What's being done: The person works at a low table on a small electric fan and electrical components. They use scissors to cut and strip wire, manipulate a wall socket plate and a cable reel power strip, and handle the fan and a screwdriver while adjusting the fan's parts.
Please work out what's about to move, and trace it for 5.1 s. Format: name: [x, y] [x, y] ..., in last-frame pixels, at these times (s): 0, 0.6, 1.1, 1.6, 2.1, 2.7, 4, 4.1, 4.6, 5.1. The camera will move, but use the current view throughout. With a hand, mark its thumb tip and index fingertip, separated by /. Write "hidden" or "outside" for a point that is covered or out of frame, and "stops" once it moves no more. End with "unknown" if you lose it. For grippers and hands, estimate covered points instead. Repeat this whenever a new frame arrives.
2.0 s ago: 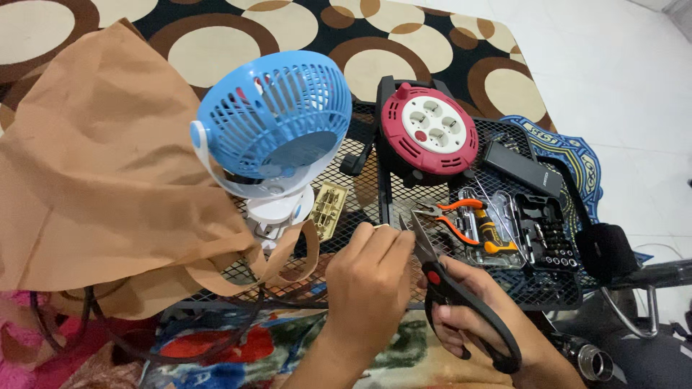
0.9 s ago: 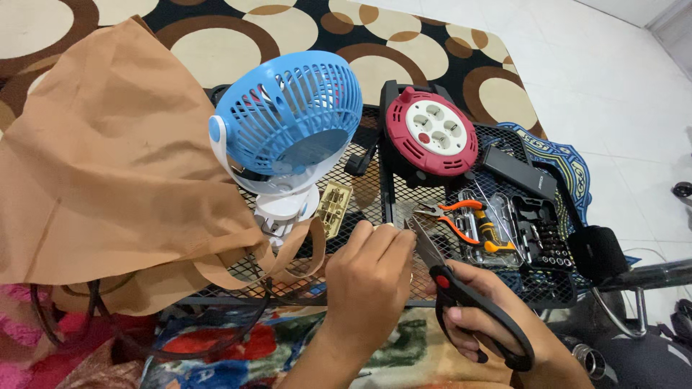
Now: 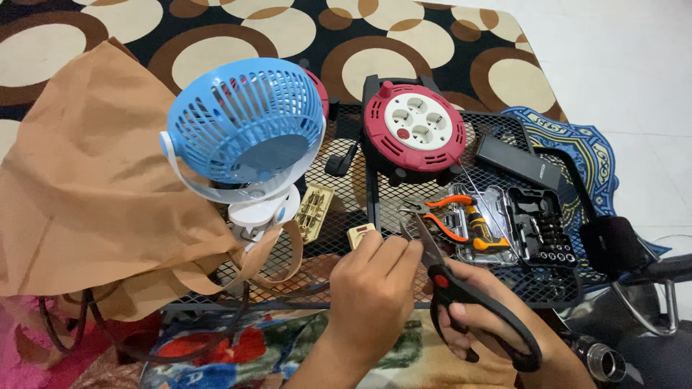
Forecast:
black scissors with red pivot: [449, 287] [447, 294] [437, 295] [427, 293] [423, 291] [431, 264] [406, 237] [406, 237] [421, 259] [450, 293]
short thin wire: [417, 242] [406, 228] hidden hidden hidden [386, 240] [440, 275] [437, 273] [407, 252] [394, 235]
left hand: [411, 270]/[417, 245] [404, 255]/[405, 238] [387, 256]/[389, 236] [369, 255]/[370, 236] [370, 257]/[370, 239] [381, 245]/[377, 241] [438, 286]/[435, 278] [430, 279]/[426, 273] [404, 255]/[400, 257] [386, 243]/[384, 241]
right hand: [453, 309]/[421, 275] [441, 317]/[426, 297] [432, 321]/[416, 280] [422, 319]/[412, 274] [417, 318]/[410, 287] [436, 295]/[444, 252] [443, 253]/[435, 271] [435, 248]/[430, 269] [428, 288]/[431, 246] [473, 332]/[437, 281]

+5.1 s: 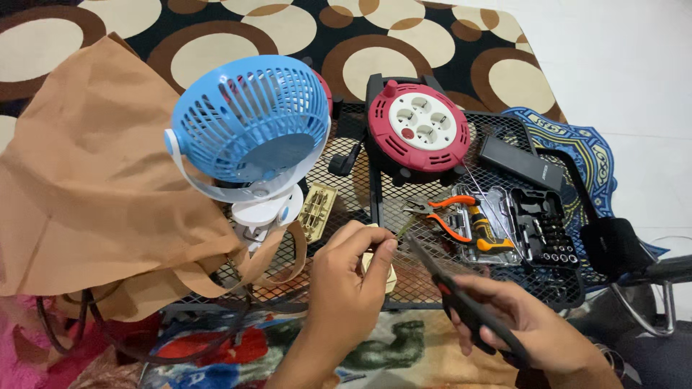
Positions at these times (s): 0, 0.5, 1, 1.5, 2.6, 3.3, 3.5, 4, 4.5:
black scissors with red pivot: [454, 294] [434, 293] [434, 290] [438, 291] [451, 289] [468, 295] [467, 299] [458, 305] [444, 302]
short thin wire: [399, 236] [382, 238] [382, 244] [381, 235] [411, 230] [418, 238] [420, 238] [409, 246] [398, 247]
left hand: [391, 244]/[389, 241] [379, 247]/[377, 242] [382, 251]/[376, 251] [380, 246]/[376, 237] [408, 239]/[408, 232] [425, 250]/[429, 213] [428, 249]/[443, 229] [414, 256]/[419, 253] [401, 259]/[403, 264]
right hand: [477, 333]/[440, 281] [460, 323]/[424, 286] [452, 318]/[427, 278] [453, 315]/[432, 280] [459, 314]/[443, 297] [491, 319]/[449, 297] [489, 325]/[446, 301] [481, 333]/[443, 304] [470, 325]/[425, 301]

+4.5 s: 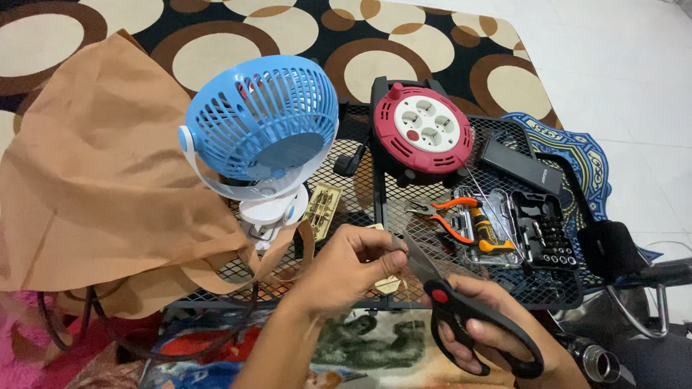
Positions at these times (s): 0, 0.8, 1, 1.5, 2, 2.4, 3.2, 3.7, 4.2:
black scissors with red pivot: [448, 301] [454, 295] [460, 299] [455, 299] [449, 297] [447, 308] [432, 298] [452, 303] [456, 295]
short thin wire: [402, 247] [407, 244] [413, 248] [412, 253] [407, 248] [395, 245] [390, 244] [406, 240] [427, 249]
left hand: [405, 259]/[406, 264] [411, 254]/[412, 259] [417, 256]/[416, 261] [416, 264]/[411, 274] [410, 256]/[411, 263] [398, 251]/[400, 256] [395, 254]/[395, 264] [410, 252]/[401, 239] [421, 252]/[414, 251]
right hand: [473, 323]/[428, 301] [485, 311]/[437, 297] [491, 314]/[435, 301] [486, 315]/[429, 299] [476, 315]/[424, 298] [471, 334]/[423, 314] [450, 318]/[408, 297] [472, 328]/[436, 310] [453, 320]/[443, 276]

